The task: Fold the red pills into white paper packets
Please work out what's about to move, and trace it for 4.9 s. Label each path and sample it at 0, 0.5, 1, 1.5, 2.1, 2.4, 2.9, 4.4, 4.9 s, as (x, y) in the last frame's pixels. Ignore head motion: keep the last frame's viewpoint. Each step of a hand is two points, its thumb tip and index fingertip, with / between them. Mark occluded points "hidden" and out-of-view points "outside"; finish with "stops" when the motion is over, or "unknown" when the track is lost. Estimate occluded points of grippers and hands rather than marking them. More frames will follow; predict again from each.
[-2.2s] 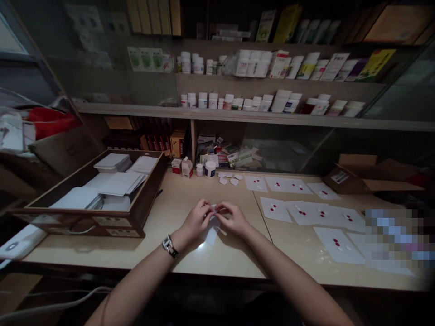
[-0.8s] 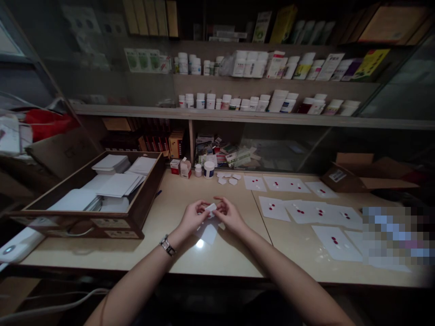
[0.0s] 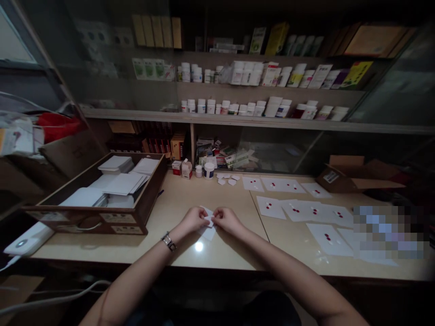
small folded white paper packet: (209, 218) (208, 226) (209, 223) (210, 221) (233, 182) (229, 184) stops
blank white paper square: (207, 232) (202, 221) (204, 220) (204, 218) (205, 221) stops
left hand: (208, 223)/(207, 220) (211, 245)/(213, 224) (208, 249)/(211, 225) (202, 223)/(204, 210) (195, 204)/(198, 199) (196, 205)/(200, 201) (199, 214)/(193, 208) (196, 220)/(197, 210) (195, 221)/(197, 210)
right hand: (213, 219)/(213, 218) (213, 244)/(207, 222) (215, 244)/(208, 221) (209, 227)/(209, 219) (237, 189)/(236, 187) (231, 189)/(231, 188) (224, 204)/(224, 204) (214, 212)/(212, 212) (217, 214)/(212, 206)

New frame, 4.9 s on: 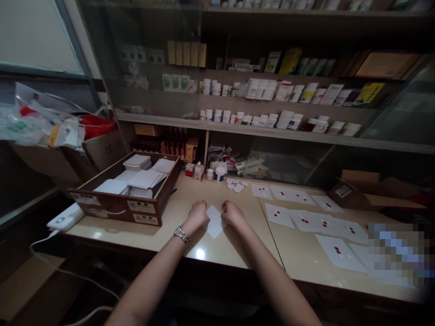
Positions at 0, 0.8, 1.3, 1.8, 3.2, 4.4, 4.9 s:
blank white paper square: (214, 222) (194, 192) (169, 186) (144, 179) stops
white paper with red pills: (279, 216) (279, 216) (279, 216) (279, 216) (214, 215) (214, 216) (213, 219)
left hand: (205, 219)/(207, 210) (185, 182)/(184, 184) unknown
right hand: (226, 216)/(222, 208) (216, 205)/(216, 200) (210, 212)/(209, 211) (211, 216)/(209, 214) (204, 238)/(206, 231) (220, 218)/(216, 218) (223, 228)/(223, 233)

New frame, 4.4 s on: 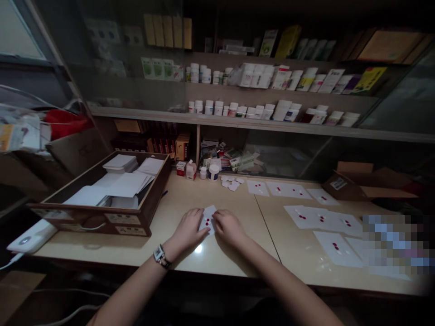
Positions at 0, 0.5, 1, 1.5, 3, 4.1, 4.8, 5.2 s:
left hand: (207, 229)/(206, 216) (206, 242)/(200, 235) (199, 229)/(198, 233) (200, 217)/(201, 220) (216, 240)/(213, 219) (212, 240)/(210, 221) (210, 230)/(212, 229) (213, 230)/(210, 228)
right hand: (215, 223)/(211, 222) (218, 234)/(219, 238) (217, 236)/(217, 237) (216, 221)/(216, 224) (217, 230)/(213, 224) (216, 236)/(217, 222) (221, 236)/(218, 233) (221, 232)/(221, 235)

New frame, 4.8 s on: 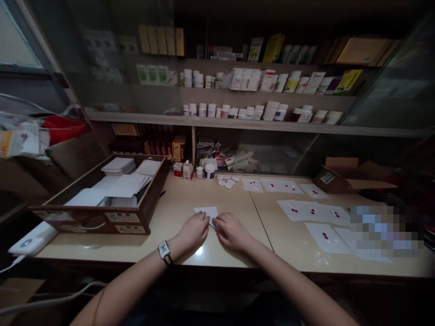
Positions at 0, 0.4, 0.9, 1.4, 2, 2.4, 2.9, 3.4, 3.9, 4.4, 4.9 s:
left hand: (207, 225)/(209, 224) (210, 225)/(208, 224) (207, 230)/(205, 234) (207, 226)/(208, 229) (206, 220)/(207, 210) (206, 218)/(208, 213) (205, 225)/(211, 222) (206, 225)/(213, 220) (206, 224)/(209, 223) (206, 219)/(209, 221) (204, 216)/(199, 196)
right hand: (217, 230)/(215, 228) (218, 227)/(218, 230) (212, 231)/(212, 231) (212, 228)/(210, 228) (212, 219)/(213, 221) (211, 217)/(213, 219) (212, 217)/(211, 214) (210, 225)/(207, 215) (218, 216)/(216, 215) (215, 221)/(214, 213) (212, 216)/(210, 216)

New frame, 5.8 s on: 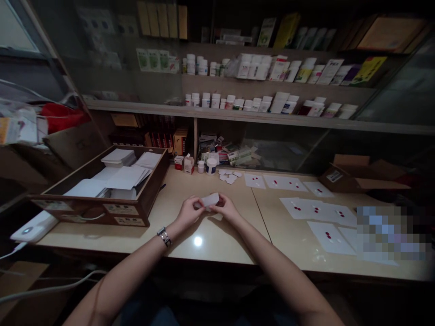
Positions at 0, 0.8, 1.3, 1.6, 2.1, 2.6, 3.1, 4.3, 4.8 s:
white paper with red pills: (210, 201) (214, 199) (214, 198) (214, 198) (214, 198) (213, 198) (216, 196) stops
left hand: (206, 207)/(204, 208) (212, 204)/(208, 205) (210, 202)/(209, 203) (209, 200)/(207, 203) (211, 202)/(209, 205) (210, 198)/(204, 203) (212, 197)/(208, 199) (214, 199)/(212, 201) (217, 201)/(211, 205)
right hand: (209, 208)/(211, 196) (211, 206)/(213, 203) (212, 204)/(215, 203) (212, 205)/(214, 201) (212, 205)/(214, 202) (209, 205)/(212, 202) (214, 199)/(217, 201) stops

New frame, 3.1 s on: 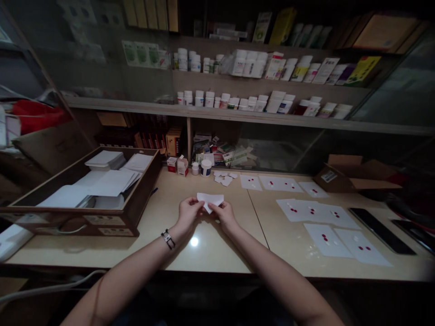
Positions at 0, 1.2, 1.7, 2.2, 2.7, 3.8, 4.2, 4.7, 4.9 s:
left hand: (206, 202)/(201, 204) (208, 204)/(206, 205) (211, 207)/(206, 211) (212, 205)/(208, 206) (209, 207)/(213, 208) (211, 204)/(206, 208) (210, 204)/(207, 207) (210, 205)/(206, 211) (209, 205)/(205, 212)

